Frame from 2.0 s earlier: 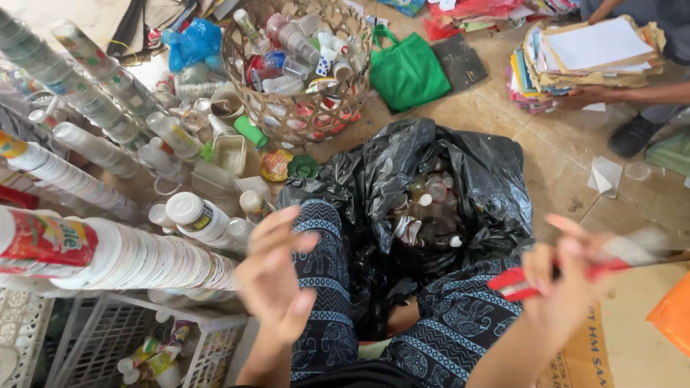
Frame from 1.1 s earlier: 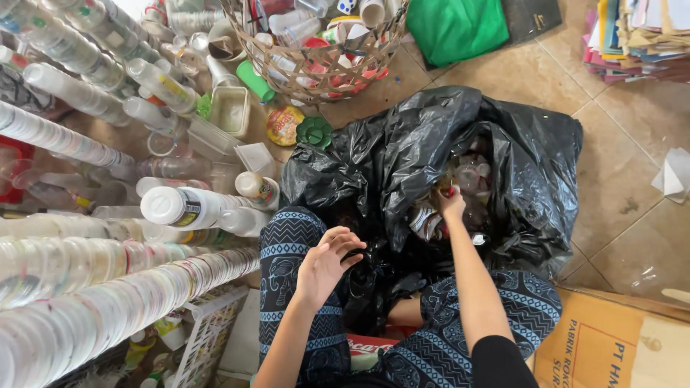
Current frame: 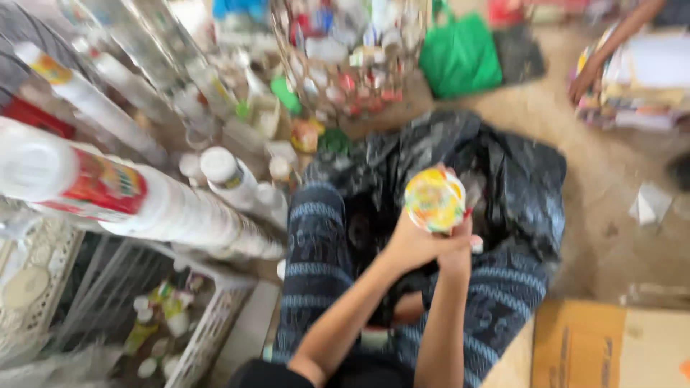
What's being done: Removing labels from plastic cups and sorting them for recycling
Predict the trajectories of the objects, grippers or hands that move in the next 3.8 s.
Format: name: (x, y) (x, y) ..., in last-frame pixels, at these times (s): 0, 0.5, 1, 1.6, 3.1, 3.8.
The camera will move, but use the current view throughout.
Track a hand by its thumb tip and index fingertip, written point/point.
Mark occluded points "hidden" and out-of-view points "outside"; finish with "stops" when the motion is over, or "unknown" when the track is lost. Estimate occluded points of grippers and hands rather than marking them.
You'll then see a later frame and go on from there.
red utility knife: (479, 202) (447, 205) (455, 252) (446, 261) (445, 268) (451, 257)
orange-labelled white plastic cup: (436, 200) (440, 229) (409, 236) (400, 234) (410, 228) (412, 223)
left hand: (473, 246)/(444, 185) (455, 253)/(437, 214) (420, 229)/(408, 211) (419, 231)/(417, 213) (424, 218)/(433, 211) (419, 212)/(434, 205)
right hand: (480, 185)/(452, 197) (461, 201)/(440, 192) (447, 241)/(449, 215) (408, 252)/(422, 235) (426, 265)/(433, 262) (424, 255)/(443, 230)

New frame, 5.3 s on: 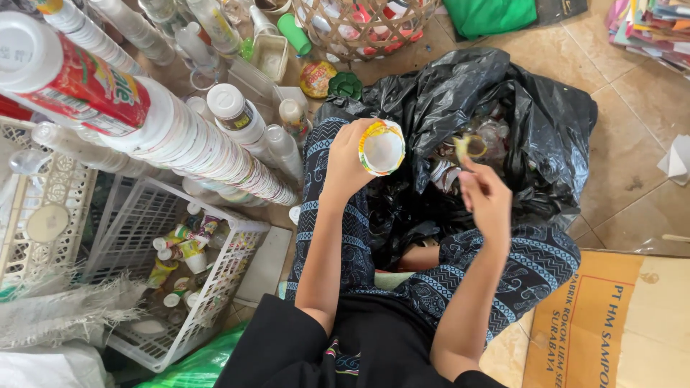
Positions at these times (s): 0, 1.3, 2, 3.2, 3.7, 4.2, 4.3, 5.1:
red utility knife: (474, 185) (459, 183) (458, 197) (432, 200) (467, 205) (465, 213) (464, 210) (459, 198)
orange-labelled white plastic cup: (378, 147) (415, 161) (425, 155) (399, 148) (422, 151) (419, 153) (416, 153) (412, 149)
left hand: (395, 151)/(381, 125) (429, 190)/(416, 138) (442, 193)/(437, 147) (376, 121)/(391, 109) (409, 123)/(425, 110) (400, 131)/(415, 117) (396, 131)/(411, 117) (391, 121)/(402, 119)
right hand: (466, 174)/(465, 159) (457, 185)/(461, 162) (454, 188)/(448, 173) (416, 198)/(419, 189) (447, 192)/(456, 186) (438, 205)/(448, 195) (437, 203)/(448, 193) (436, 187)/(447, 182)

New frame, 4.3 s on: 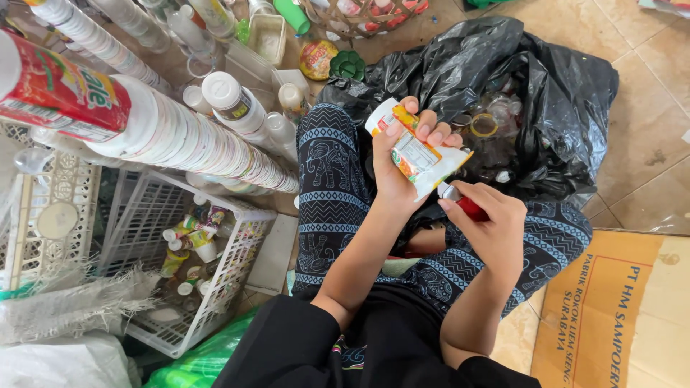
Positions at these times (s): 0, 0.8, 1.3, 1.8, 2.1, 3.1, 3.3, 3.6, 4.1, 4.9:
red utility knife: (469, 206) (463, 192) (474, 188) (474, 187) (470, 181) (445, 189) (447, 188) (458, 183) (455, 182) (445, 179)
orange-labelled white plastic cup: (415, 148) (411, 143) (415, 151) (413, 152) (412, 143) (392, 144) (394, 144) (401, 147) (396, 145) (385, 142)
left hand: (392, 126)/(408, 109) (387, 114)/(399, 110) (397, 125)/(405, 117) (402, 126)/(401, 126) (398, 122)/(402, 115) (384, 131)/(386, 121) (386, 130)/(389, 120) (400, 133)/(401, 122) (393, 127)/(395, 121) (378, 121)/(382, 119)
right hand: (440, 199)/(451, 187) (439, 181)/(451, 175) (448, 175)/(463, 169) (449, 174)/(462, 168) (442, 172)/(459, 166) (417, 188)/(430, 174) (420, 184)/(434, 173) (430, 177)/(445, 170) (431, 167)/(445, 164) (415, 175)/(412, 160)

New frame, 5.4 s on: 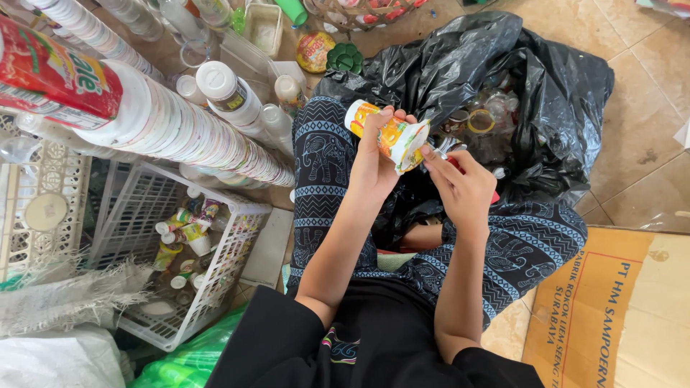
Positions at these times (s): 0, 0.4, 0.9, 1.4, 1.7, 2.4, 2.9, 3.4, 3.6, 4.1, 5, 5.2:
red utility knife: (454, 167) (450, 169) (460, 178) (471, 181) (464, 187) (446, 201) (451, 211) (460, 212) (464, 213) (474, 214) (484, 213) (490, 217)
orange-labelled white plastic cup: (389, 134) (390, 140) (401, 146) (359, 138) (373, 139) (379, 140) (405, 174) (429, 193) (421, 189) (406, 184) (415, 187) (421, 198)
left hand: (389, 111)/(389, 109) (382, 114)/(384, 111) (388, 119)/(393, 116) (343, 113)/(353, 109) (341, 113)/(367, 109) (407, 152)/(357, 104) (454, 169)/(399, 140) (480, 188)/(426, 161) (465, 180)/(414, 155) (438, 171)/(392, 148) (447, 176)/(400, 155) (459, 189)/(413, 168)
right hand: (428, 162)/(421, 150) (428, 165)/(422, 152) (440, 169)/(438, 154) (465, 162)/(457, 141) (406, 163)/(410, 146) (443, 189)/(438, 161) (436, 213)/(454, 192) (460, 233)/(461, 222) (456, 228)/(457, 220) (456, 211)/(469, 198) (465, 213)/(473, 204) (475, 219)/(482, 208)

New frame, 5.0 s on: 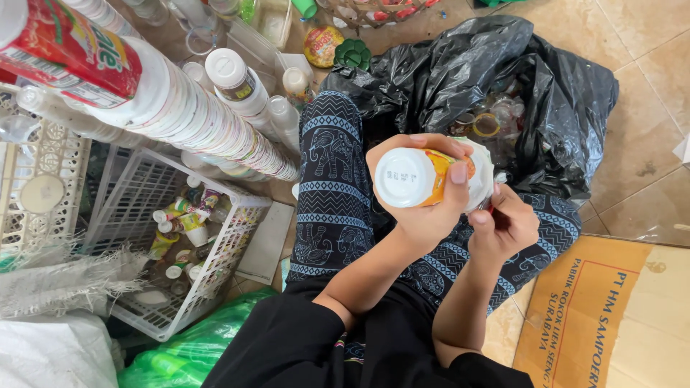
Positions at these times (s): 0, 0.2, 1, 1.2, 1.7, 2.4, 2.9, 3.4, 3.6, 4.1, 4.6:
red utility knife: (494, 209) (500, 214) (502, 213) (492, 214) (483, 218) (491, 219) (474, 222) (492, 204) (498, 184) (454, 159) (434, 180)
orange-labelled white plastic cup: (433, 176) (439, 187) (454, 188) (437, 186) (432, 189) (441, 171) (428, 173) (447, 175) (442, 175) (371, 119) (400, 84)
left hand: (467, 166)/(420, 142) (479, 179)/(432, 156) (497, 198)/(465, 166) (481, 188)/(442, 161) (475, 192)/(420, 157) (465, 182)/(404, 124) (452, 181)/(391, 136) (475, 186)/(414, 134) (469, 187)/(407, 131) (380, 125)/(324, 86) (432, 91)/(388, 31)
right hand: (475, 208)/(483, 200) (485, 215)/(491, 204) (493, 218)/(491, 208) (484, 214)/(485, 206) (467, 222)/(477, 205) (466, 214)/(489, 203) (450, 224)/(472, 206) (478, 199)/(491, 185) (488, 187)/(493, 171) (435, 174)/(444, 149) (429, 184)/(451, 152)

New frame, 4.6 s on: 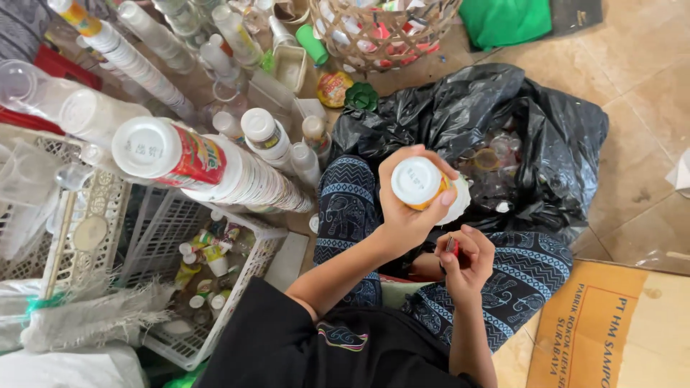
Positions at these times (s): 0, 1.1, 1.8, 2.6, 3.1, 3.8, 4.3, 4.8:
red utility knife: (452, 249) (478, 254) (488, 244) (474, 240) (475, 240) (481, 237) (497, 221) (488, 227)
orange-labelled white plastic cup: (428, 189) (444, 247) (447, 222) (437, 215) (435, 213) (441, 198) (450, 199) (447, 190)
left hand: (453, 195)/(418, 150) (477, 272)/(410, 239) (463, 245)/(406, 208) (450, 244)/(389, 214) (460, 233)/(399, 207) (455, 200)/(411, 171) (479, 198)/(428, 166) (471, 187)/(433, 158)
right hand: (448, 253)/(466, 225) (457, 260)/(479, 237) (470, 236)/(485, 223) (453, 226)/(472, 227) (460, 229)/(476, 225) (464, 227)/(479, 228) (481, 218)/(483, 218) (485, 221)/(479, 219)

